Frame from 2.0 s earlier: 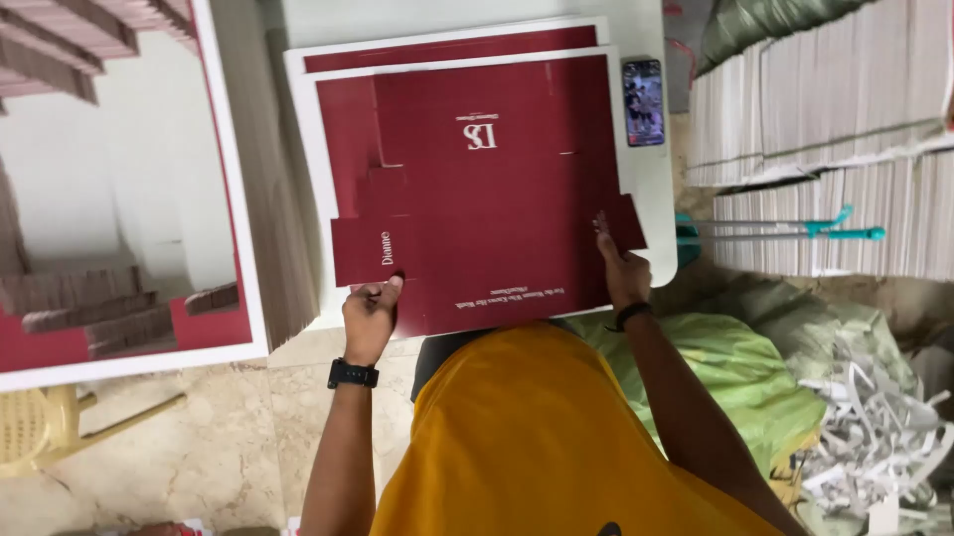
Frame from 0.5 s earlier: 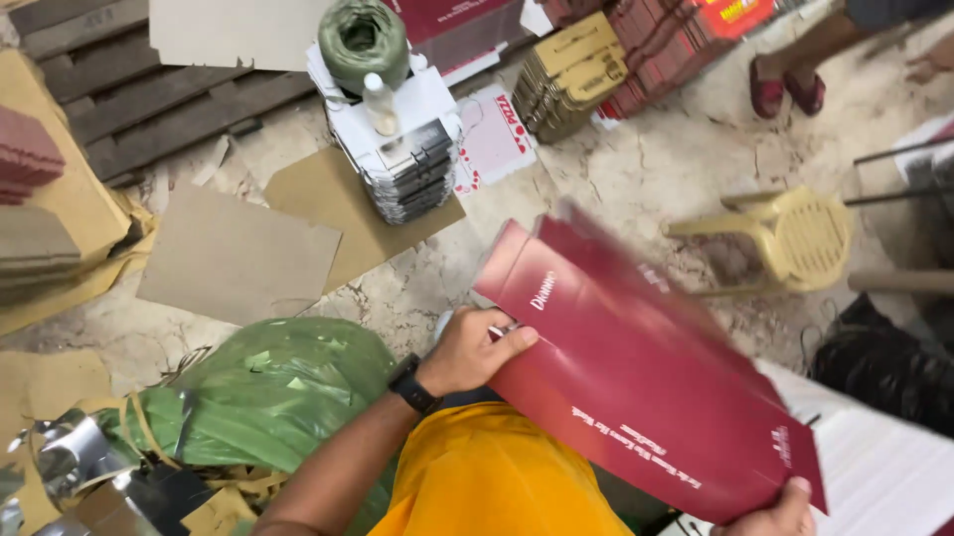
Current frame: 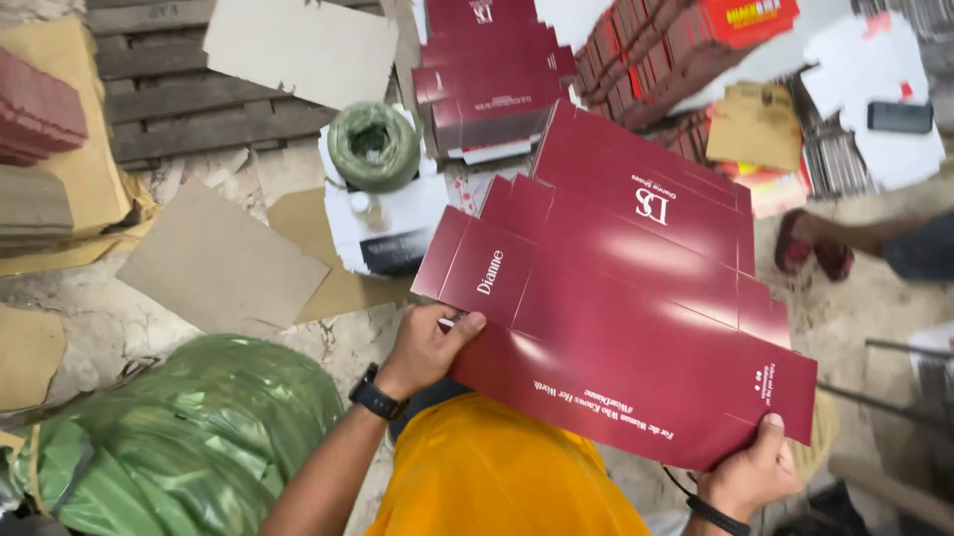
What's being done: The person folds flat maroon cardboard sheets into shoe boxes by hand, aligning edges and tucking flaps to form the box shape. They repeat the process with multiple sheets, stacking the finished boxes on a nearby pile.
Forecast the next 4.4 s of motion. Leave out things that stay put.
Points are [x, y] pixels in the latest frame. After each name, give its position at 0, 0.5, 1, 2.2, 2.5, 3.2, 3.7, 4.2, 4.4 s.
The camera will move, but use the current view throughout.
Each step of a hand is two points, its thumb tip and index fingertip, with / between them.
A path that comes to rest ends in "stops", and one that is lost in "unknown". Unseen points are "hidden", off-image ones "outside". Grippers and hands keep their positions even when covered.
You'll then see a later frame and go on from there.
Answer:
maroon die-cut shoe box blanks: [626, 290] [606, 109] [557, 42] [492, 68] stops
left hand: [481, 316]/[450, 346] [492, 134]/[486, 161] [464, 38]/[467, 65] [440, 114]/[440, 126] [441, 102]/[440, 121] [417, 110]/[397, 89] [422, 113]/[414, 74] [428, 101]/[390, 66] [415, 96]/[399, 91]
right hand: [774, 418]/[759, 454] [796, 118]/[808, 151] [678, 10]/[700, 21] [559, 87]/[571, 102] [560, 92]/[571, 105] [579, 73]/[580, 55] [570, 81]/[553, 42] [573, 81]/[567, 41] [577, 74]/[584, 58]

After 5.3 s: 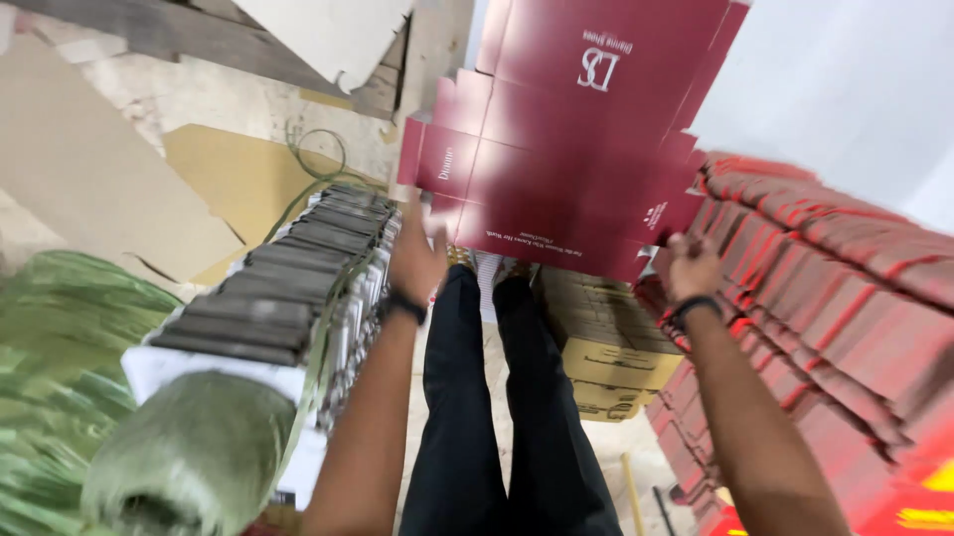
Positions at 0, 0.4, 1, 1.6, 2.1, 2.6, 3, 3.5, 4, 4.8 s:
right hand: [678, 232]/[694, 238] [638, 438]/[641, 428] unknown

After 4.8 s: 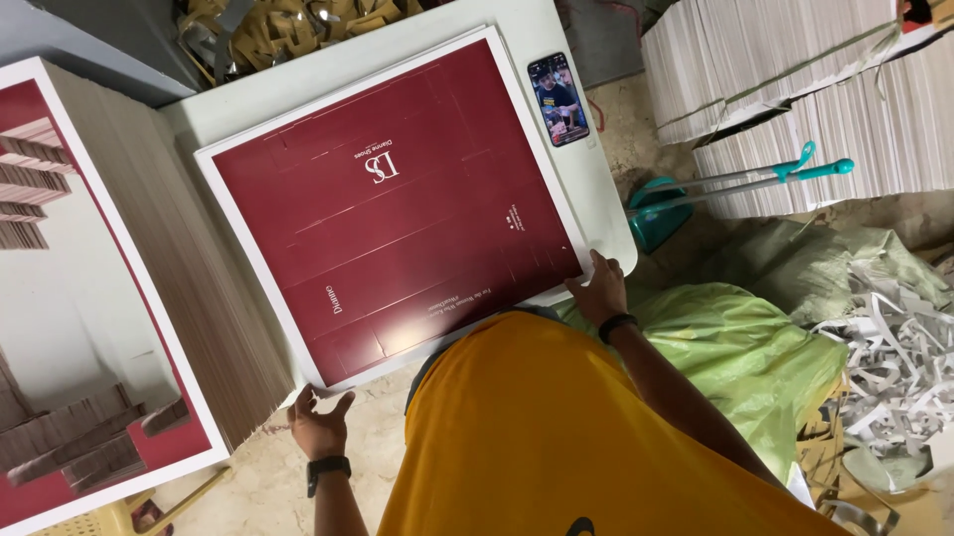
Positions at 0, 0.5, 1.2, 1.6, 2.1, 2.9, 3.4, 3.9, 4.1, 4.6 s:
left hand: [352, 392]/[307, 383] [329, 390]/[321, 379] [333, 391]/[308, 375] [332, 390]/[305, 376] [337, 387]/[302, 378] [321, 388]/[299, 385] [333, 373]/[315, 369] [321, 350]/[310, 366] [312, 329]/[302, 347] [283, 314]/[279, 323]
right hand: [568, 281]/[593, 251] [571, 293]/[582, 255] [578, 288]/[586, 258] [573, 277]/[584, 260] [569, 271]/[579, 264] [578, 260]/[592, 252] [583, 245]/[588, 230] [575, 249]/[581, 220] [560, 218]/[573, 204] [551, 185]/[573, 182]

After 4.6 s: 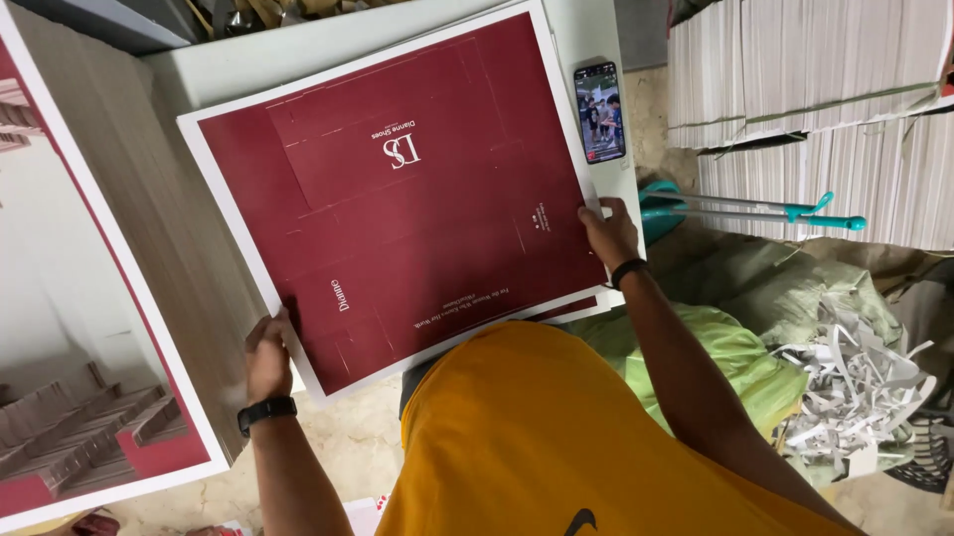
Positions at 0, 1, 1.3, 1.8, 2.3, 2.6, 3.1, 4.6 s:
white-bordered maroon printed sheets: [414, 199] [425, 168] [463, 236] [476, 286] [481, 288] [486, 291] [482, 306] [423, 244]
left hand: [282, 318]/[273, 322] [252, 303]/[241, 302] [235, 349]/[192, 306] [212, 393]/[193, 354] [240, 398]/[221, 411] [259, 404]/[232, 432] [293, 391]/[263, 377] [442, 351]/[436, 359]
right hand: [578, 210]/[598, 206] [625, 183]/[634, 177] [667, 214]/[691, 183] [776, 206]/[764, 196] [725, 196]/[716, 191] [729, 220]/[724, 233] [647, 271]/[665, 209] [551, 229]/[562, 220]

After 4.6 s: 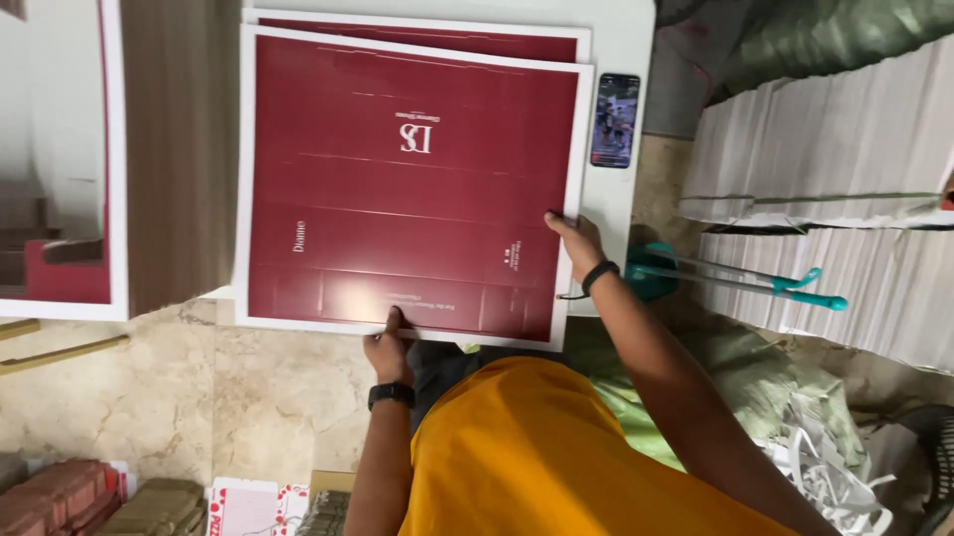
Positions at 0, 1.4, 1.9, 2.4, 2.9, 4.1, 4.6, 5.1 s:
left hand: [395, 306]/[388, 318] [405, 333]/[393, 333] [414, 339]/[417, 340] [499, 317]/[536, 249] [508, 329]/[530, 249] [521, 327]/[526, 243] stops
right hand: [536, 208]/[551, 210] [423, 320]/[409, 237] [563, 287]/[578, 285] [561, 318]/[548, 331] [553, 334]/[539, 348] [556, 319]/[545, 352] [543, 317]/[541, 330] [542, 308]/[544, 332]

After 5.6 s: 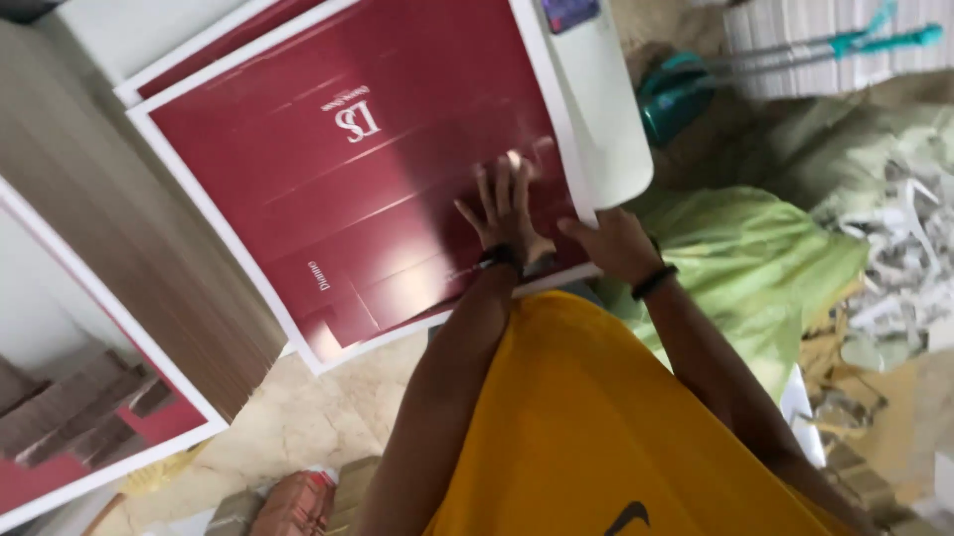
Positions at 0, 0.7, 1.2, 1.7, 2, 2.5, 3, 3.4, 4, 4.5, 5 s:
white-bordered maroon printed sheets: [376, 171] [384, 184] [374, 177] [383, 165] [384, 178] [373, 175] [380, 183] [390, 181] [380, 190] [401, 205] [385, 204]
left hand: [547, 248]/[523, 170] [549, 259]/[520, 179] [518, 156]/[425, 80] [514, 151]/[424, 83] [461, 161]/[433, 128] [466, 136]/[422, 88] [395, 167]/[366, 146] [247, 201]/[224, 214] [203, 217]/[200, 228] [240, 227]/[239, 235] [220, 217]/[233, 228]
right hand: [557, 218]/[585, 243] [568, 217]/[575, 210] [522, 122]/[535, 144] [521, 108]/[526, 114] [458, 147]/[484, 153] [458, 190]/[476, 160] [525, 140]/[543, 118] [515, 134]/[524, 139] [540, 118]/[559, 92] [275, 198]/[316, 216] [285, 193]/[316, 208]

